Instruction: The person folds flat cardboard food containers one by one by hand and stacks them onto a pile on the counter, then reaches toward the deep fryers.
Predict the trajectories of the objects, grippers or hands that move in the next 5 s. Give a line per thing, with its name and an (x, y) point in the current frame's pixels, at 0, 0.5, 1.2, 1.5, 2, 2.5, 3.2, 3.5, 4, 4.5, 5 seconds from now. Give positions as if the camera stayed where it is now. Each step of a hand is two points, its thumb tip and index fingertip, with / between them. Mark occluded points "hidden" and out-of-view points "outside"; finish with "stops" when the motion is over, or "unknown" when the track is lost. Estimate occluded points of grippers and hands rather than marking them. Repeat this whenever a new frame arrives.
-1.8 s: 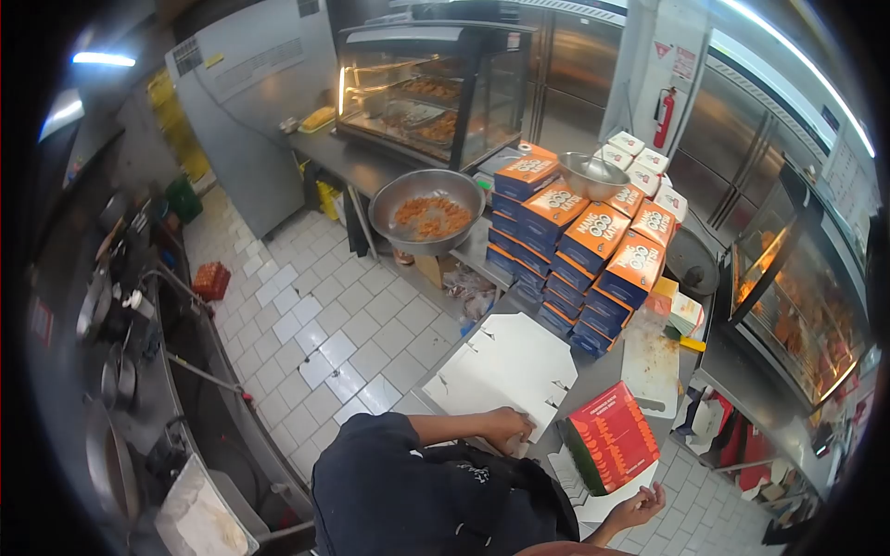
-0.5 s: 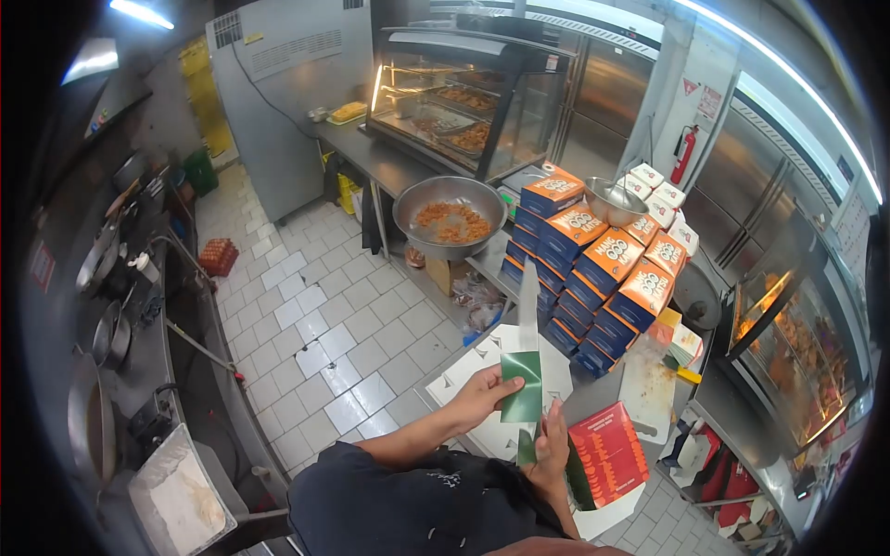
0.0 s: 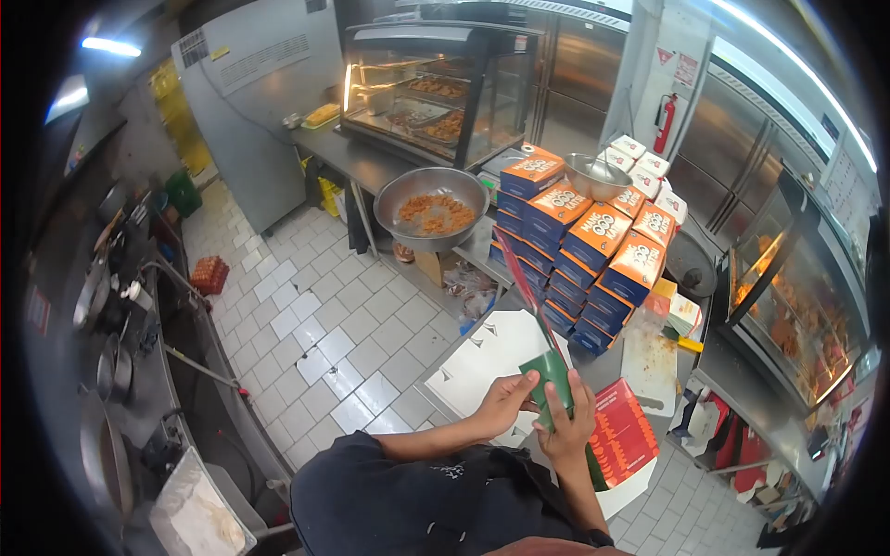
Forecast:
red and green cardboard food container: (542, 347) (522, 311) (555, 377) (557, 377) (572, 401) (578, 400) (575, 389) (582, 380) (573, 367) (593, 362) (600, 363)
left hand: (531, 370)/(551, 385) (536, 366)/(550, 382) (517, 414)/(539, 392) (522, 400)/(533, 362) (547, 429)/(562, 370) (541, 416)/(560, 364) (545, 407)/(558, 342) (549, 405)/(559, 331) (554, 408)/(551, 328) (554, 377)/(547, 324) (571, 371)/(577, 326)
right hand: (529, 424)/(546, 386) (539, 400)/(548, 363) (577, 378)/(581, 342) (543, 391)/(549, 369) (570, 396)/(578, 363) (592, 391)/(602, 401) (556, 413)/(575, 406) (551, 419)/(559, 400) (539, 419)/(543, 401) (562, 405)/(570, 392) (556, 408)/(565, 398)

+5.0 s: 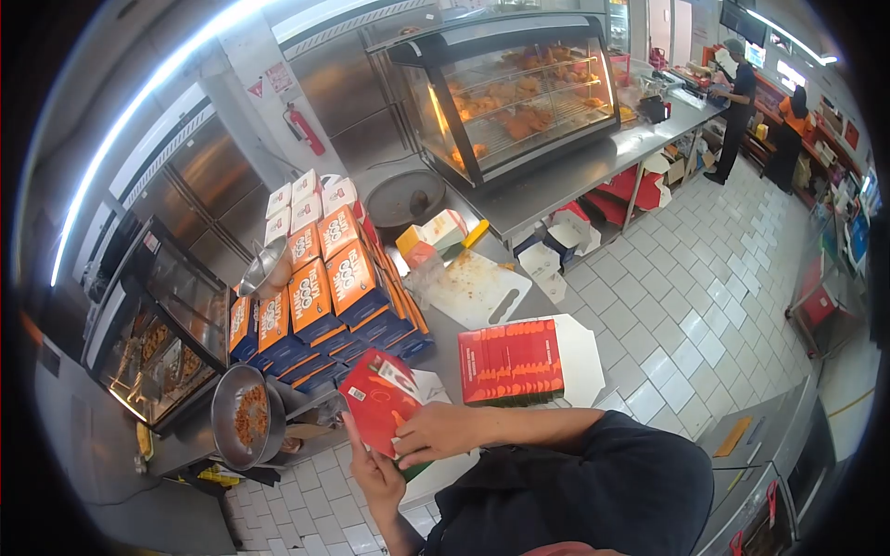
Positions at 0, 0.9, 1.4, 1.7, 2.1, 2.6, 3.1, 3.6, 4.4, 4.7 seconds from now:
red and green cardboard food container: (385, 406) (371, 468) (429, 466) (433, 463) (382, 467) (384, 427) (411, 422) (438, 385) (466, 396) (462, 393)
left hand: (374, 441)/(339, 414) (353, 498)/(362, 493) (431, 511)/(434, 516) (423, 499)/(428, 505) (358, 495)/(332, 493) (402, 482)/(383, 473) (468, 457)/(386, 429) (379, 400)/(398, 383) (419, 392)/(441, 380) (422, 395)/(445, 388)
right hand: (406, 466)/(405, 449) (434, 393)/(430, 370) (439, 498)/(436, 481) (443, 499)/(435, 488) (422, 446)/(435, 453) (435, 475)/(449, 463) (443, 446)/(448, 440) (476, 426)/(464, 406) (498, 416)/(484, 392) (482, 397)/(483, 378)

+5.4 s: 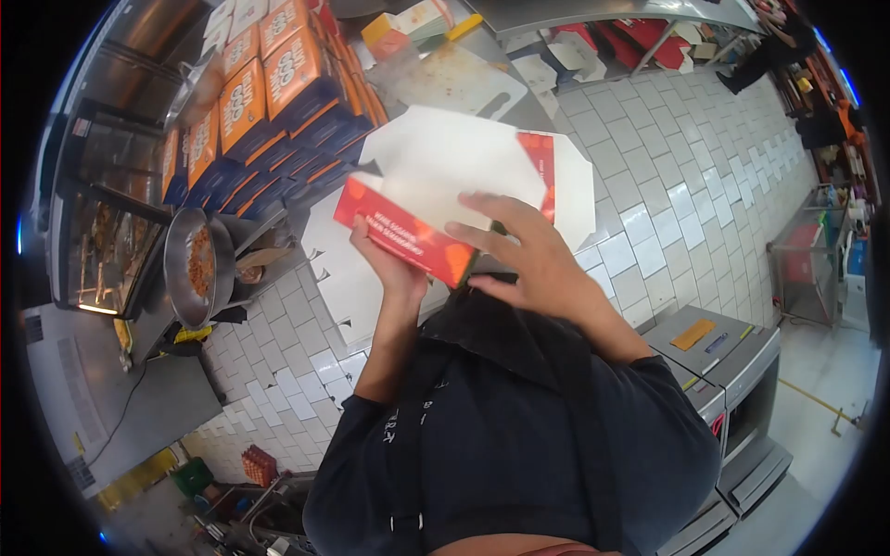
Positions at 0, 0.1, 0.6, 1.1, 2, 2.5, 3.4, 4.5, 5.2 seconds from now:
red and green cardboard food container: (438, 195) (461, 183) (588, 186) (566, 189) stops
red and green cardboard food container: (348, 271) (348, 271) (348, 271) (348, 271) (348, 271) (370, 256) (338, 281) (283, 280) (285, 331)
left hand: (354, 219)/(383, 193) (374, 194)/(404, 175) (545, 177)/(541, 141) (543, 176)/(541, 141) (541, 170)/(531, 133) (427, 298)/(410, 262) (302, 278)/(298, 255) (301, 310)/(300, 283) (332, 346)/(337, 287)
right hand: (477, 272)/(461, 222) (509, 265)/(490, 230) (558, 224)/(557, 219) (562, 165)/(563, 146) (588, 156)/(585, 136) (575, 208)/(585, 185) (412, 315)/(403, 256) (390, 334)/(347, 353) (428, 348)/(387, 331)

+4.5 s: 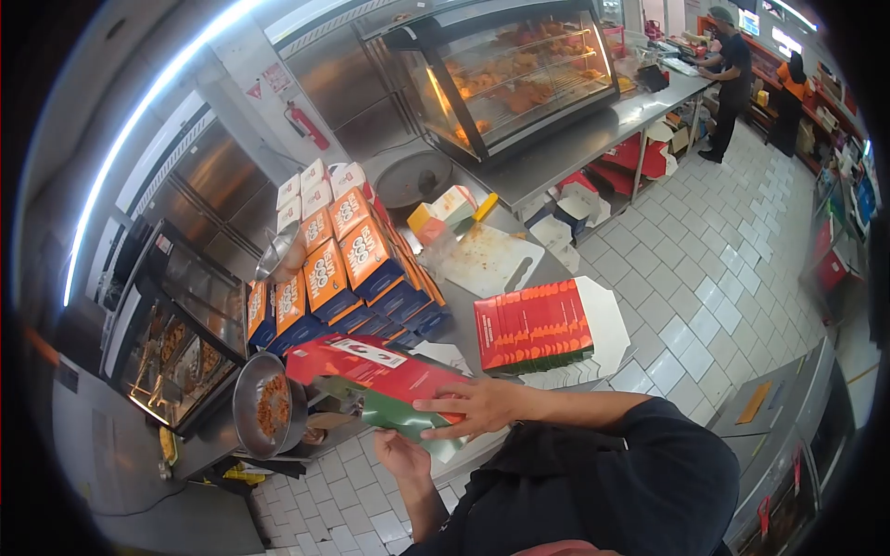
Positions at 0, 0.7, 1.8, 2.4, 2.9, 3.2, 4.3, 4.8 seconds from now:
red and green cardboard food container: (382, 382) (378, 410) (471, 373) (475, 362) (468, 445) (471, 449) (432, 393) (455, 376)
left hand: (385, 425)/(385, 404) (417, 428)/(420, 392) (474, 421)/(419, 406) (424, 466)/(351, 478) (501, 469)/(498, 461) (497, 476)/(498, 476) (436, 446)/(424, 452) (466, 426)/(456, 403)
right hand: (459, 439)/(426, 442) (489, 430)/(459, 408) (510, 423)/(499, 402) (523, 358)/(519, 352) (485, 405)/(469, 391) (500, 446)/(493, 431) (500, 403)/(509, 398) (505, 419)/(519, 407)

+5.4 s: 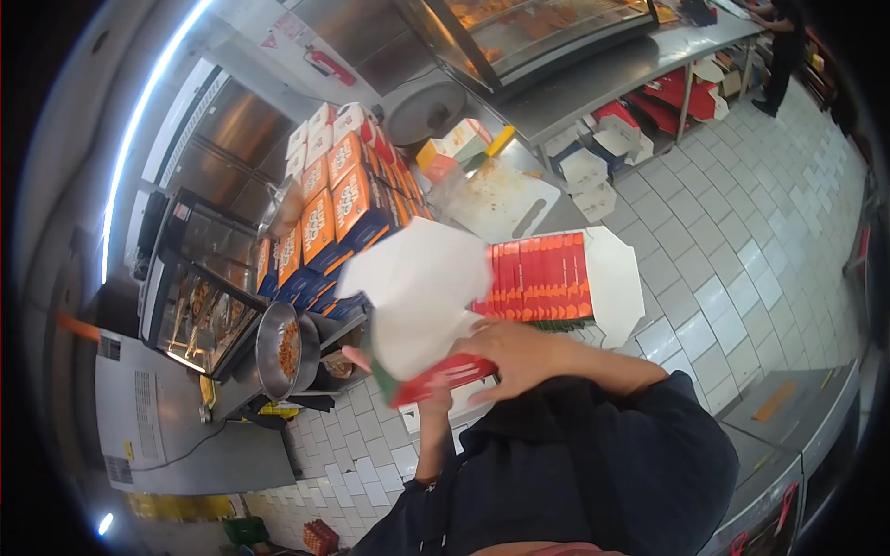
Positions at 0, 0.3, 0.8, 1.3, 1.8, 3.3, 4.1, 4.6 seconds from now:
red and green cardboard food container: (417, 313) (491, 272) (627, 248) (607, 278) (592, 280) (602, 278) stops
left hand: (441, 370)/(378, 347) (430, 313)/(451, 278) (555, 254)/(548, 224) (583, 265)/(576, 235) (586, 268)/(576, 234) (436, 371)/(439, 370) (484, 388)/(481, 376) (486, 385)/(482, 369)
right hand: (468, 389)/(470, 362) (527, 364)/(518, 357) (617, 294)/(612, 284) (630, 283)/(625, 252) (584, 254)/(579, 236) (624, 277)/(623, 260) (510, 368)/(504, 342) (514, 362)/(507, 338)

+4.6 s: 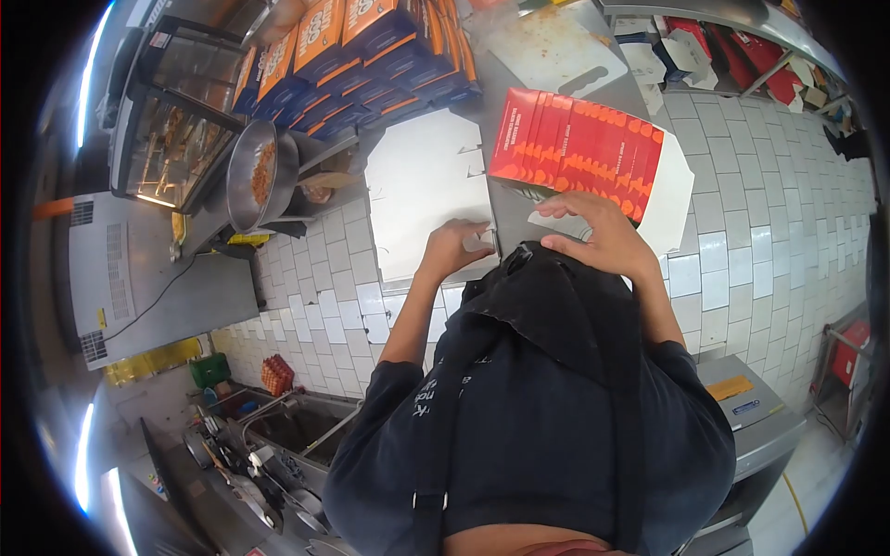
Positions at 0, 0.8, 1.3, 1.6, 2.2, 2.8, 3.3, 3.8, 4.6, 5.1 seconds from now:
red and green cardboard food container: (428, 192) (426, 187) (351, 193) (400, 163) (268, 214) (317, 196) (360, 154) (478, 203) (458, 159) (416, 268)
left hand: (487, 250)/(486, 230) (426, 214)/(422, 200) (358, 288)/(362, 213) (351, 231)/(371, 200) (373, 289)/(387, 222) (395, 235)/(414, 199) (476, 227)/(455, 180) (430, 241)/(432, 198) (319, 286)/(247, 282) (462, 305)/(459, 277)
right hand: (548, 244)/(545, 210) (518, 248)/(515, 216) (433, 294)/(396, 208) (473, 264)/(421, 257) (482, 362)/(441, 317) (481, 298)/(442, 267) (441, 224)/(442, 137) (489, 199)/(476, 147) (528, 174)/(517, 178) (452, 269)/(454, 234)

